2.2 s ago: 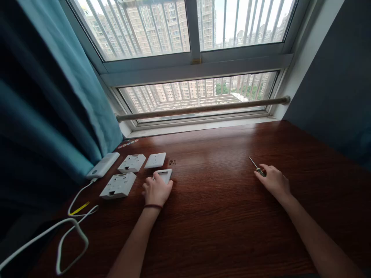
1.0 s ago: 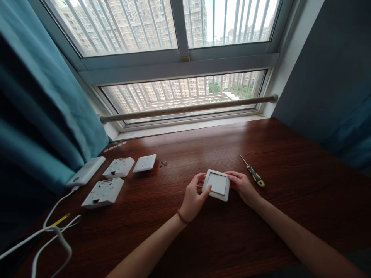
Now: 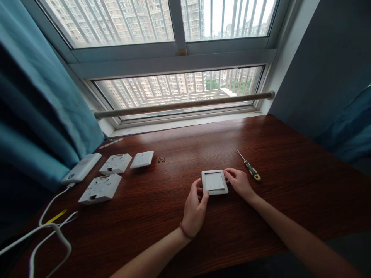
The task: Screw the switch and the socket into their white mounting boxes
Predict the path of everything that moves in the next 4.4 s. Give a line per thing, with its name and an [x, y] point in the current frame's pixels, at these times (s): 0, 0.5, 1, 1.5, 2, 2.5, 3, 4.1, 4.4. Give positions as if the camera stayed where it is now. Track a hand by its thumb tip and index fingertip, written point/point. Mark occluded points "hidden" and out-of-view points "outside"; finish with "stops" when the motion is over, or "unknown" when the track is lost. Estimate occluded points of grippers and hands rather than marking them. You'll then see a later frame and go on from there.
white square switch frame: [214, 182] [213, 180] [215, 179] [213, 178] [209, 177] [221, 157] [227, 155] [234, 154] [234, 154]
yellow and black screwdriver: [250, 168] [250, 168] [250, 168] [250, 168] [250, 168] hidden hidden [250, 162] [239, 156]
left hand: [207, 190]/[203, 180] [210, 196]/[203, 179] [211, 200]/[204, 180] [206, 193]/[206, 182] [204, 191]/[208, 182] [210, 193]/[208, 168] [209, 191]/[207, 170] stops
right hand: [224, 171]/[221, 172] [221, 176]/[219, 168] [223, 176]/[220, 167] [222, 176]/[221, 166] [219, 186]/[211, 182] [227, 162]/[224, 163] [233, 160]/[230, 162] [251, 164]/[254, 165] [242, 158]/[236, 154]

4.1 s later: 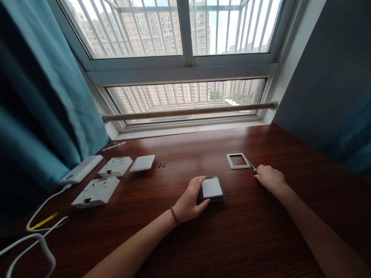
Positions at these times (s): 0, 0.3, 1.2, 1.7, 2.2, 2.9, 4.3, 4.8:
white switch rocker cover: [216, 187] [216, 187] [217, 188] [215, 188] [215, 189] [214, 185] [242, 162] [240, 164]
yellow and black screwdriver: [255, 170] [243, 161] [240, 176] [237, 180] [237, 181] [240, 178] [253, 166] [248, 168]
left hand: [208, 200]/[208, 177] [208, 201]/[208, 177] [217, 200]/[215, 179] [215, 199]/[214, 179] [214, 201]/[214, 179] [215, 196]/[213, 176] [218, 202]/[213, 177] [216, 208]/[213, 178]
right hand: [256, 173]/[260, 174] [247, 165]/[241, 161] [241, 179]/[234, 173] [236, 181]/[235, 179] [237, 180]/[235, 181] [235, 182]/[235, 180] [247, 168]/[245, 164] [244, 169]/[244, 165]

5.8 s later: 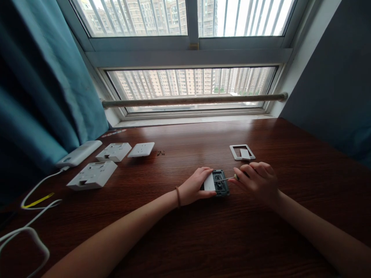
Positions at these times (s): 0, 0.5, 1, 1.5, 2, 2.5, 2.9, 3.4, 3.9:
white switch rocker cover: [209, 182] [210, 181] [210, 182] [212, 183] [212, 184] [212, 184] [208, 178] [219, 180] [242, 158]
yellow and black screwdriver: [237, 177] [237, 175] [238, 175] [238, 173] [241, 172] [237, 175] [241, 173] [237, 206] [244, 166]
left hand: [216, 194]/[215, 171] [216, 192]/[215, 171] [217, 195]/[216, 171] [218, 197]/[216, 170] [218, 196]/[216, 171] [219, 196]/[216, 172] [216, 190]/[213, 169] [224, 210]/[214, 163] [221, 192]/[213, 164]
right hand: [235, 180]/[235, 171] [231, 176]/[238, 178] [233, 179]/[243, 177] [235, 177]/[240, 172] [238, 175]/[242, 171] [230, 176]/[238, 177] [233, 178]/[241, 174] [228, 190]/[221, 183] [243, 162]/[238, 158]

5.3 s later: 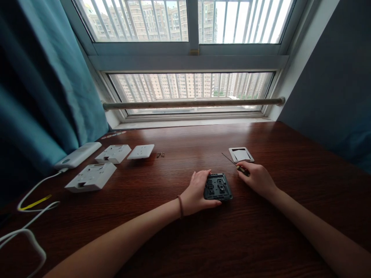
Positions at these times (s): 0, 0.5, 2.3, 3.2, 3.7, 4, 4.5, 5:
switch body with dark grey plate: [217, 187] [218, 187] [228, 170] [236, 169] [237, 167] [236, 169] [229, 171] [219, 188]
yellow and black screwdriver: [240, 168] [241, 167] [254, 173] stops
white mounting box: [91, 177] [91, 177] [112, 155] [210, 181] [216, 185] [216, 187] [216, 188] [216, 192]
left hand: [221, 206]/[214, 172] [221, 206]/[215, 171] [116, 150]/[110, 147] [198, 172]/[208, 165] [216, 207]/[206, 172] [215, 208]/[206, 175] [213, 199]/[203, 163] [213, 210]/[209, 167]
right hand: [239, 171]/[237, 167] [241, 169]/[239, 166] [234, 182]/[236, 158] [247, 169]/[231, 166] [246, 168]/[234, 164] [242, 170]/[234, 165] [229, 186]/[237, 159] [225, 207]/[228, 164]

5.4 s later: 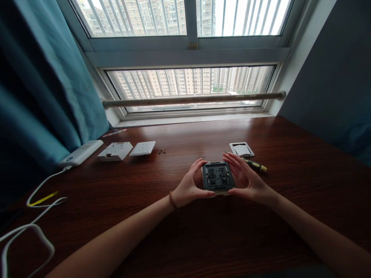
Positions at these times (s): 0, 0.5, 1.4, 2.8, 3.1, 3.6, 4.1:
yellow and black screwdriver: [251, 163] [251, 163] [251, 163] [251, 163] [251, 163] [243, 159] [242, 155]
right hand: [230, 195]/[229, 155] [230, 190]/[231, 152] [229, 191]/[225, 158] [235, 194]/[225, 160] [234, 193]/[224, 161] [242, 162]/[241, 153] [245, 159]/[242, 151]

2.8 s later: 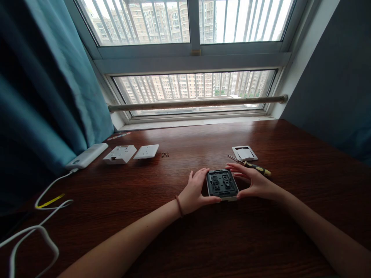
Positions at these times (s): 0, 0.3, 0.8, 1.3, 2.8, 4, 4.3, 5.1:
yellow and black screwdriver: [253, 166] [253, 166] [248, 164] [247, 160] [251, 165] [245, 149] [243, 153] [237, 148]
small screw: hidden hidden hidden hidden [161, 156] [215, 158] [215, 164] [210, 178]
right hand: [239, 199]/[229, 164] [238, 198]/[228, 165] [246, 166]/[244, 157] [249, 163]/[246, 155] [250, 162]/[245, 155] [239, 139]/[241, 150] [231, 148]/[236, 159] [231, 144]/[232, 149]

